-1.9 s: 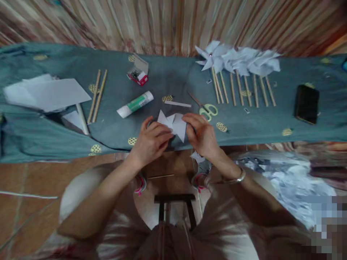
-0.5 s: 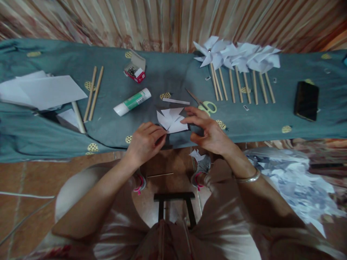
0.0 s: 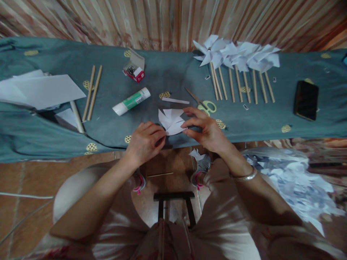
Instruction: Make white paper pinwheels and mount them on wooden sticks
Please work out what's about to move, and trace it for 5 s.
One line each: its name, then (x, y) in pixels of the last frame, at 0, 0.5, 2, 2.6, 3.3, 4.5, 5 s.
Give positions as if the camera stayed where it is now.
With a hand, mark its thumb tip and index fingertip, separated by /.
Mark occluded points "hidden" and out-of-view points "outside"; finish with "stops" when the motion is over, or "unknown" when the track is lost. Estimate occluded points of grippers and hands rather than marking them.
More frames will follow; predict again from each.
left hand: (166, 136)/(168, 136) (171, 140)/(176, 135) (172, 138)/(177, 136) (172, 137)/(178, 135) (171, 138)/(176, 137) (160, 121)/(157, 110) (165, 114)/(156, 107)
right hand: (184, 130)/(180, 129) (178, 129)/(177, 131) (178, 133)/(173, 133) (178, 133)/(175, 133) (176, 134)/(168, 129) (176, 133)/(169, 130) (174, 126)/(167, 123)

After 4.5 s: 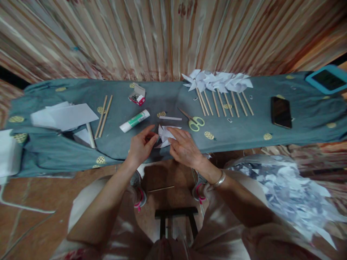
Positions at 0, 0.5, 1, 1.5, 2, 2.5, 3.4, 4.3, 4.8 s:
white paper pinwheel: (167, 135) (167, 130) (163, 127) (163, 129) (169, 136) stops
left hand: (159, 136)/(156, 126) (162, 130)/(155, 124) (163, 132)/(155, 121) (160, 131)/(154, 120) (169, 137)/(161, 123) (169, 138)/(161, 124) stops
right hand: (172, 145)/(166, 142) (170, 139)/(164, 137) (169, 138)/(160, 132) (175, 127)/(171, 119) (171, 129)/(171, 130) (171, 135)/(172, 132) (168, 139)/(171, 135) (167, 140)/(172, 136) (168, 140)/(171, 138)

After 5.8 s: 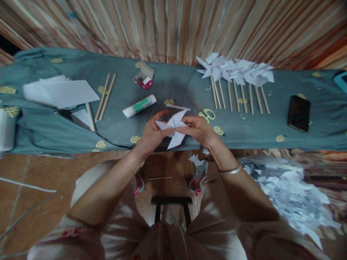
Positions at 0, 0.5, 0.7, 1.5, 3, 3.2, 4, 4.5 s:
white paper pinwheel: (175, 128) (173, 122) (172, 121) (166, 116) (114, 96) (116, 97) (120, 97) (121, 97)
left hand: (177, 130)/(170, 112) (173, 122)/(165, 108) (173, 121)/(165, 107) (166, 115)/(158, 104) (113, 96)/(107, 89) (115, 96)/(108, 87) (118, 97)/(111, 88) (120, 98)/(114, 92)
right hand: (175, 131)/(177, 128) (178, 118)/(178, 120) (177, 116)/(177, 119) (183, 98)/(179, 109) (141, 75)/(137, 78) (140, 74)/(140, 79) stops

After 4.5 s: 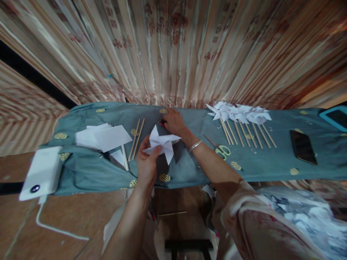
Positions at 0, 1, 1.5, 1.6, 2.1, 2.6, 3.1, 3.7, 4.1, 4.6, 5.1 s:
white paper pinwheel: (162, 144) (163, 143) (164, 143) (164, 143) (168, 143) (179, 144) (186, 145) (192, 149) stops
left hand: (162, 146)/(155, 139) (164, 145)/(155, 137) (165, 144)/(155, 137) (165, 144)/(154, 137) (170, 145)/(160, 136) (181, 145)/(171, 136) (187, 145)/(178, 136) (194, 149)/(183, 138) stops
right hand: (166, 120)/(165, 121) (167, 119)/(164, 120) (166, 117)/(166, 119) (166, 116)/(166, 118) (188, 147)/(188, 149) (200, 156)/(196, 157) (199, 155)/(194, 157) (195, 154)/(195, 153) stops

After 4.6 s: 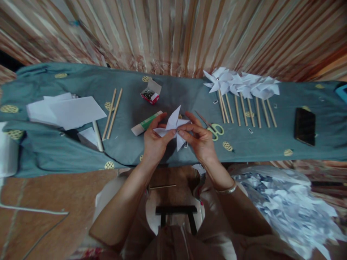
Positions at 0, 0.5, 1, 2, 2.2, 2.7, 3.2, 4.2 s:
white paper pinwheel: (175, 128) (175, 129) (175, 130) (177, 133) stops
left hand: (178, 130)/(168, 115) (178, 130)/(168, 114) (178, 132)/(171, 117) (180, 135)/(173, 118) (181, 136)/(175, 120) (181, 136)/(175, 119) (181, 135)/(172, 118) (179, 134)/(169, 117)
right hand: (178, 133)/(178, 130) (178, 132)/(178, 131) (178, 133)/(179, 132) (178, 135)/(182, 118) (180, 138)/(179, 129) (180, 137)/(180, 133) stops

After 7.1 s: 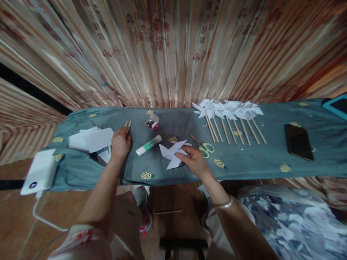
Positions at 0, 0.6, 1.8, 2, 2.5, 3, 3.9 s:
white paper pinwheel: (173, 154) (173, 153) (174, 165) (173, 167) (176, 165) stops
wooden stick: (127, 131) (128, 133) (168, 171) (169, 171) (171, 173) stops
left hand: (129, 136)/(130, 128) (129, 132)/(130, 128) (176, 165)/(177, 162) (178, 167)/(178, 163) (179, 166)/(173, 175) stops
right hand: (176, 155)/(174, 154) (176, 154)/(174, 153) (179, 163)/(178, 163) (182, 164)/(178, 162) (189, 164)/(182, 160) (189, 162)/(184, 158) (189, 163)/(185, 159)

